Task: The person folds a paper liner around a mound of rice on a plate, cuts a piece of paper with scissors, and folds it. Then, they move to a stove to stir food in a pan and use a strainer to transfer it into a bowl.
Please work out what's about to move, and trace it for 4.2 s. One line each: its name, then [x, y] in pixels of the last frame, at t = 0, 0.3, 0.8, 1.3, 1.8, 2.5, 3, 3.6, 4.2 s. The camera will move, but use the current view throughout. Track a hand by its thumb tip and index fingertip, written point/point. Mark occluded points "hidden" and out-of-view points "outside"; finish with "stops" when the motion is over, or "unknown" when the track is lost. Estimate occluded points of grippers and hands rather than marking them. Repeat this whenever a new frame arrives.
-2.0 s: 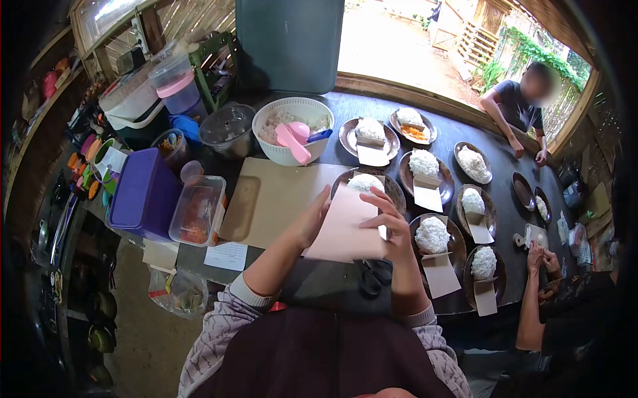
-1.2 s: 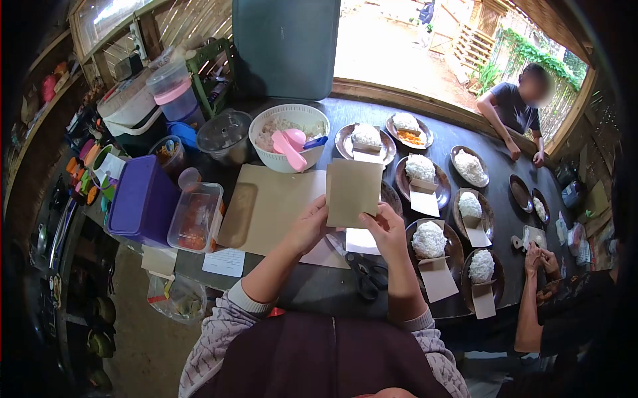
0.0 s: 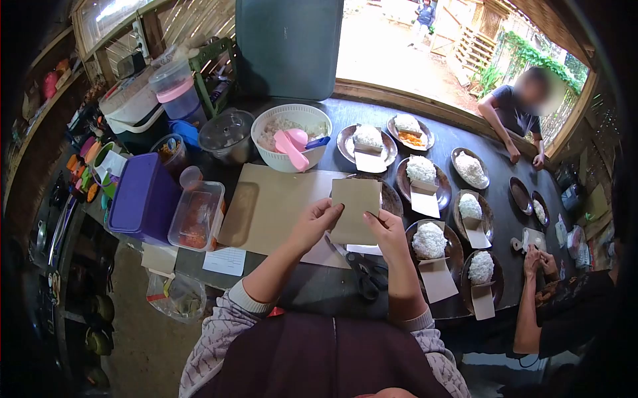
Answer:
folded brown paper piece: [355, 211] [359, 223] [362, 224] [362, 225] [361, 225] [346, 198] [345, 198] [343, 200] [355, 194]
left hand: [342, 205]/[346, 211] [347, 210]/[342, 222] [350, 212]/[342, 229] [350, 213]/[344, 229] [350, 214]/[344, 230] [331, 197]/[337, 204] [325, 199]/[333, 200] [322, 197]/[331, 197] [353, 220]/[358, 219]
right hand: [367, 212]/[361, 209] [378, 204]/[370, 206] [381, 203]/[376, 210] [382, 203]/[376, 208] [383, 203]/[376, 205] [357, 220]/[355, 214] [348, 220]/[346, 215] [349, 222]/[349, 213] [359, 216]/[359, 206]

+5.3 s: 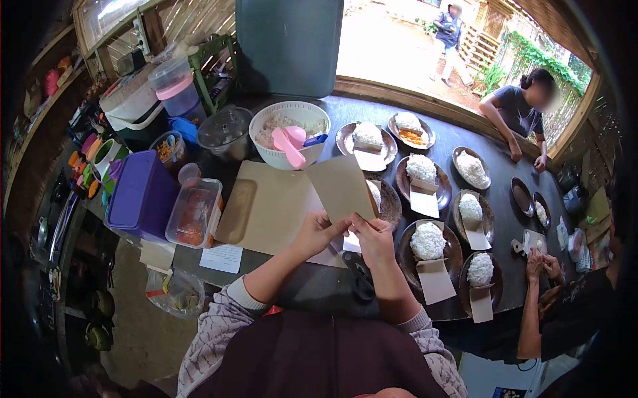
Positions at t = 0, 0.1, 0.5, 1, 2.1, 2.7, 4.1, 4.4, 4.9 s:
folded brown paper piece: [341, 189] [342, 185] [341, 185] [342, 188] [348, 189] [350, 195] [349, 212] stops
left hand: [348, 219]/[352, 222] [349, 219]/[354, 221] [350, 219]/[356, 219] [348, 218]/[353, 220] [351, 227]/[355, 222] [350, 226]/[345, 237] [337, 210]/[343, 202] [339, 213]/[345, 207] [340, 222]/[345, 213]
right hand: [357, 213]/[351, 214] [363, 210]/[355, 211] [375, 205]/[362, 206] [374, 204]/[361, 198] [370, 210]/[363, 206] [386, 203]/[372, 199] [364, 227]/[364, 217] [369, 225]/[373, 213] [373, 224]/[373, 215]

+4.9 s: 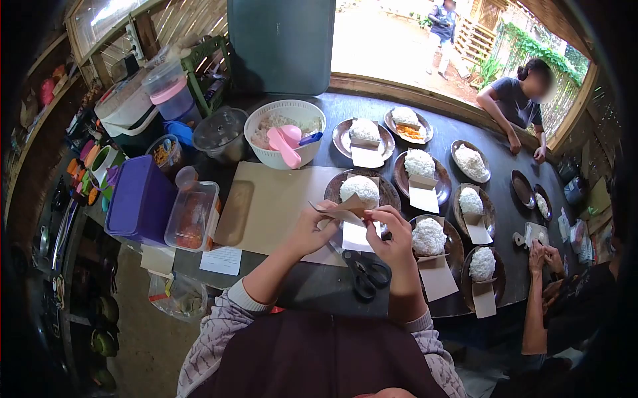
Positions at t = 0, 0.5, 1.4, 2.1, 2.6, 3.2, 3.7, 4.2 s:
folded brown paper piece: [344, 209] [345, 203] [336, 186] [318, 203] [318, 203] [303, 208] hidden hidden
left hand: [338, 221]/[343, 211] [336, 212]/[339, 205] [322, 201]/[322, 197] [303, 197]/[294, 197] [302, 198]/[294, 196] [291, 201]/[283, 204] [293, 231]/[292, 243] [280, 365]/[285, 354]
right hand: [371, 222]/[371, 213] [360, 227]/[362, 219] [380, 217]/[382, 215] [314, 134]/[312, 129] [294, 124]/[294, 125] [350, 151]/[357, 179] [359, 176]/[371, 204] [113, 302]/[138, 309]

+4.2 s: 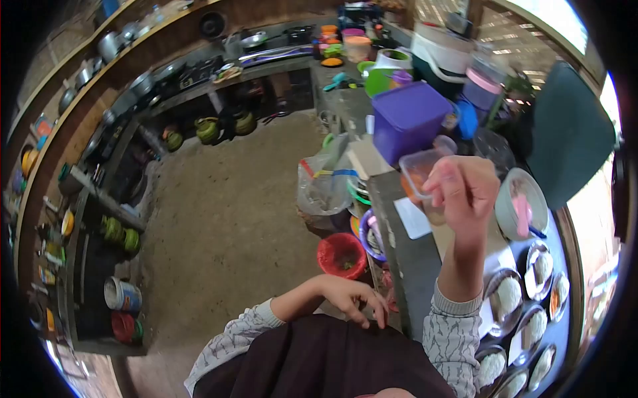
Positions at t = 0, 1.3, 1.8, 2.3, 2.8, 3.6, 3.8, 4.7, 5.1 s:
left hand: [370, 320]/[385, 318] [223, 107]/[228, 106] [231, 76]/[237, 73] [264, 51]/[268, 50] [271, 44]/[274, 44] [274, 36]/[273, 35] [274, 40]/[273, 37] stops
right hand: [441, 158]/[436, 185] [241, 97]/[239, 103] [258, 65]/[256, 69] [289, 48]/[287, 52] [292, 52]/[294, 55] [302, 55]/[305, 56] [302, 54]/[304, 56] [302, 60]/[304, 62] [305, 65]/[311, 63]

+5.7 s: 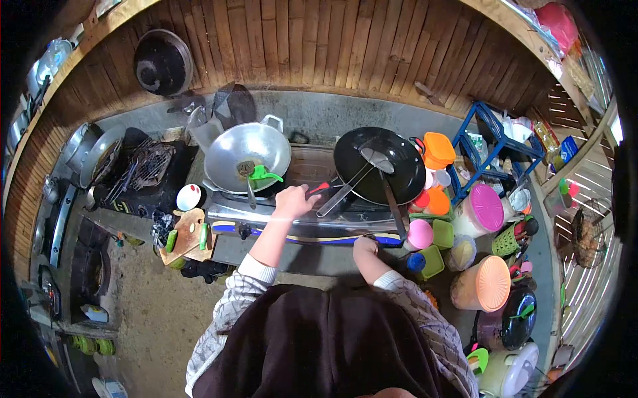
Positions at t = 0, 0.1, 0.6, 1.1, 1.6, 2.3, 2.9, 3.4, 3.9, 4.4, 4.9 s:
black wok with red handle: [379, 166] [379, 164] [381, 155] [381, 152] [382, 152] [381, 153] [381, 152] [381, 153] [381, 153] stops
wire mesh strainer: [373, 162] [372, 160] [374, 151] [374, 148] [374, 148] [375, 148] [374, 148] [375, 149] [375, 149] stops
metal spatula with dark handle: [390, 193] [390, 192] [393, 183] [393, 181] [393, 180] [395, 180] [395, 181] [395, 182] [394, 182] [394, 183] [393, 188]
left hand: [319, 195]/[305, 192] [321, 194]/[306, 192] [326, 184]/[311, 182] [327, 178]/[312, 179] [328, 178]/[312, 181] [329, 180]/[313, 182] [329, 182]/[314, 182] [329, 183]/[314, 183] [329, 184]/[315, 184] [329, 185]/[314, 186] [328, 194]/[313, 195]

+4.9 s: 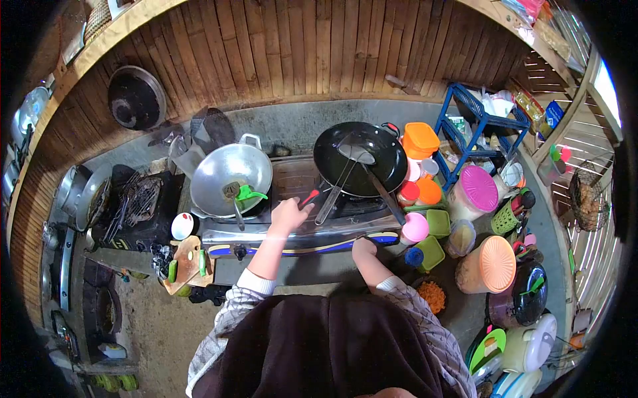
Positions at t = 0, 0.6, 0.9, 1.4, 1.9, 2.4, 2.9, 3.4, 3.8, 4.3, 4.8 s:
wire mesh strainer: [354, 156] [353, 162] [352, 165] [352, 167] [352, 167] [354, 145] [354, 148] [349, 151] [346, 143] [342, 150] [340, 154]
left hand: [312, 204]/[299, 207] [313, 215]/[299, 217] [311, 218]/[296, 220] [324, 223]/[308, 208] [327, 218]/[323, 202] [330, 201]/[328, 181] [326, 214]/[326, 194] [324, 216]/[324, 197] [324, 215]/[323, 196] [321, 218]/[319, 198] [319, 218]/[318, 198]
right hand: [359, 241]/[359, 243] [356, 250]/[368, 245] [358, 250]/[369, 244] [395, 221]/[400, 209] [387, 216]/[393, 206] [392, 219]/[397, 209] [400, 217]/[404, 208] [396, 215]/[397, 208] stops

